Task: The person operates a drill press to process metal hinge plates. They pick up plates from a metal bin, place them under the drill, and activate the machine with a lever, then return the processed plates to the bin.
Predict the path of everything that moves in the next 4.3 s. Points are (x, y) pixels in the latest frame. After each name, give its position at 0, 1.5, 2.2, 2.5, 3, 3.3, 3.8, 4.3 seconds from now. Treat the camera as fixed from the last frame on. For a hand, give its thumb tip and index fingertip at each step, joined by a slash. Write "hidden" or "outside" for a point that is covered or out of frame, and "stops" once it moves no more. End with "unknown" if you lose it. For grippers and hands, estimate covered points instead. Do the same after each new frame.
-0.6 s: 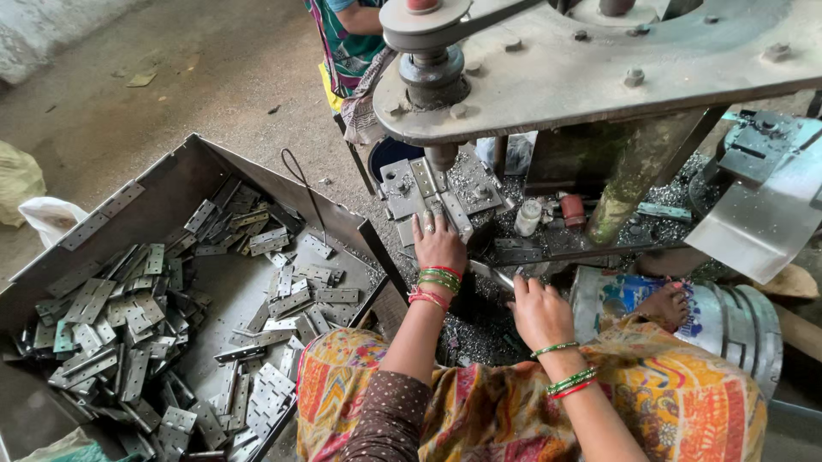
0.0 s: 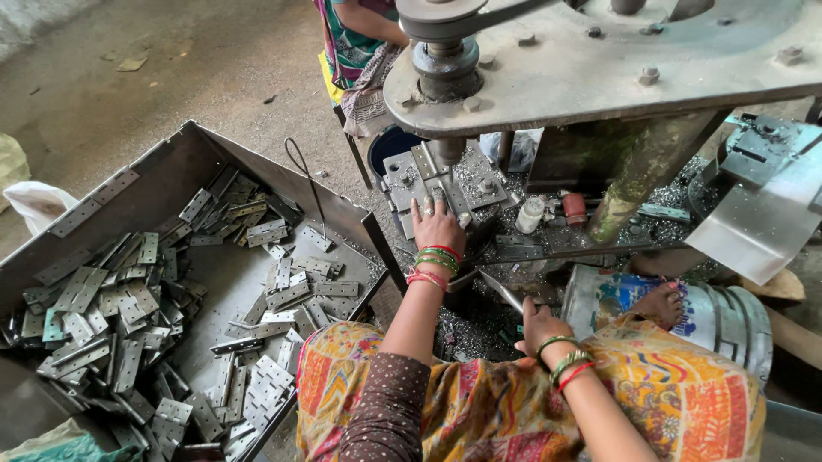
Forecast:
metal drill press lever: (503, 293) (508, 290) (500, 271) (498, 272) (503, 272) (500, 272) (499, 274) (504, 295)
metal hinge plate: (429, 172) (431, 172) (448, 234) (438, 204) (447, 209) (448, 221) (442, 205) (439, 189)
left hand: (456, 217)/(449, 213) (441, 194)/(441, 197) (470, 250)/(464, 243) (451, 217)/(449, 206) (467, 245)/(454, 219) (424, 245)/(416, 212) (452, 231)/(447, 221) (448, 227)/(445, 212)
right hand: (519, 344)/(531, 300) (532, 338)/(537, 289) (526, 303)/(525, 281) (519, 302)/(524, 275) (523, 300)/(525, 275) (513, 306)/(522, 275) (512, 307)/(520, 275) (514, 347)/(532, 295)

